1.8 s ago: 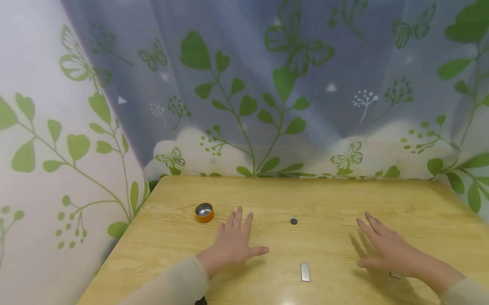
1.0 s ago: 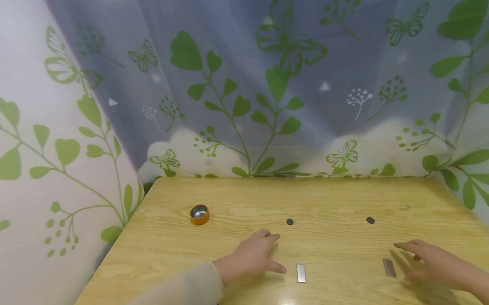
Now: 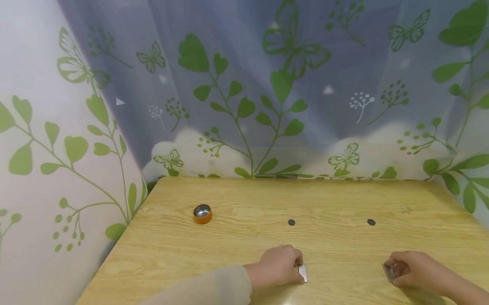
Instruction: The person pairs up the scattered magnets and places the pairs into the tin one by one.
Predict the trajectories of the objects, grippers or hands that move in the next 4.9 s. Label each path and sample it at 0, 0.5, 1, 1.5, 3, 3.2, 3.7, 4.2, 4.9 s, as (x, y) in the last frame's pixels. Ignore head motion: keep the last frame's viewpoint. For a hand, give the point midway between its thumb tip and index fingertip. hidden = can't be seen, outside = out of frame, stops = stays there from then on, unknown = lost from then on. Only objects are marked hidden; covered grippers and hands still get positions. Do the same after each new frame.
rectangular silver magnet: (303, 273) (307, 274) (309, 273) (311, 273) (318, 273) (319, 273) (323, 272) (326, 272) (332, 273)
rectangular silver magnet: (389, 271) (386, 274) (383, 275) (381, 276) (371, 274) (371, 274) (366, 273) (362, 273) (358, 273)
left hand: (300, 269) (303, 271) (305, 270) (306, 269) (313, 268) (315, 268) (318, 268) (321, 268) (328, 268)
right hand: (382, 268) (380, 271) (379, 272) (375, 272) (366, 270) (365, 271) (360, 270) (356, 270) (353, 270)

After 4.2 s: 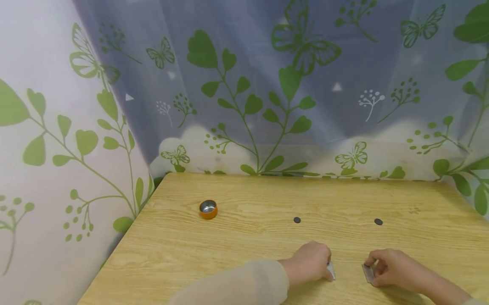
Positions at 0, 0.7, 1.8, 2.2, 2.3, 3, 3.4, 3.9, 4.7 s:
rectangular silver magnet: (332, 270) (338, 271) (346, 270) (346, 268) (345, 268) (348, 267) (350, 265) (349, 263) (315, 240)
rectangular silver magnet: (368, 273) (364, 272) (354, 272) (353, 270) (352, 270) (357, 269) (358, 266) (358, 264) (321, 245)
left hand: (327, 266) (333, 267) (340, 268) (339, 267) (338, 267) (267, 225) (219, 202) (210, 202) (214, 205)
right hand: (363, 270) (360, 269) (348, 268) (348, 267) (347, 268) (349, 266) (352, 262) (350, 259) (320, 238)

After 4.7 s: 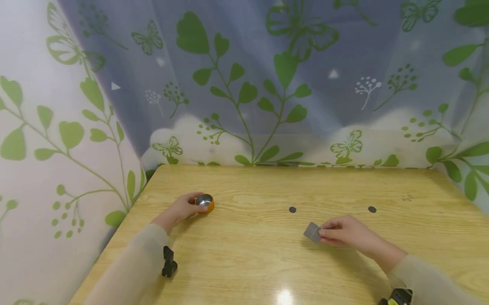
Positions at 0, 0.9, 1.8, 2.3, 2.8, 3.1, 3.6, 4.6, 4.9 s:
rectangular silver magnet: (310, 230) (260, 205) (228, 195) (214, 192) (202, 197) (200, 200) (201, 201) stops
rectangular silver magnet: (316, 235) (264, 207) (232, 199) (218, 195) (207, 200) (204, 202) (206, 202) stops
right hand: (315, 228) (266, 202) (236, 195) (222, 192) (210, 195) (208, 200) (211, 199) (266, 199) (287, 201)

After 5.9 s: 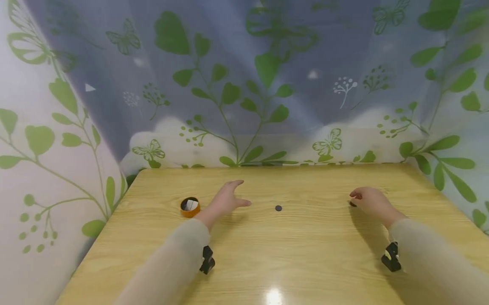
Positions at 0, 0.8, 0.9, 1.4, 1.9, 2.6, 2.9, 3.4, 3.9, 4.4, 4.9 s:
round black magnet: (278, 208) (278, 208) (278, 208) (281, 207) (286, 207) (298, 207) (306, 208) (313, 207) (314, 208) (317, 208) (318, 209)
round black magnet: (352, 203) (352, 204) (350, 205) (350, 205) (348, 207) (335, 208) (329, 208) (319, 208) stops
left hand: (247, 189) (275, 204) (276, 204) (279, 206) (283, 206) (295, 205) (302, 206) (308, 206) (310, 205) (313, 207) (274, 198)
right hand: (346, 197) (347, 201) (346, 203) (346, 205) (345, 205) (332, 206) (327, 206) (317, 206) stops

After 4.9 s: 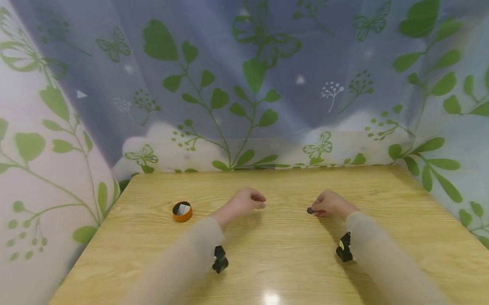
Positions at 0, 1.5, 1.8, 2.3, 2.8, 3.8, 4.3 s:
round black magnet: (309, 211) (308, 210) (307, 210) (301, 209) (275, 206) (240, 204) hidden
round black magnet: (313, 209) (311, 209) (310, 208) (304, 207) (278, 205) (243, 203) hidden
left hand: (265, 200) (186, 209) stops
right hand: (309, 207) (308, 209) (306, 209) (299, 208) (274, 205) (241, 202) unknown

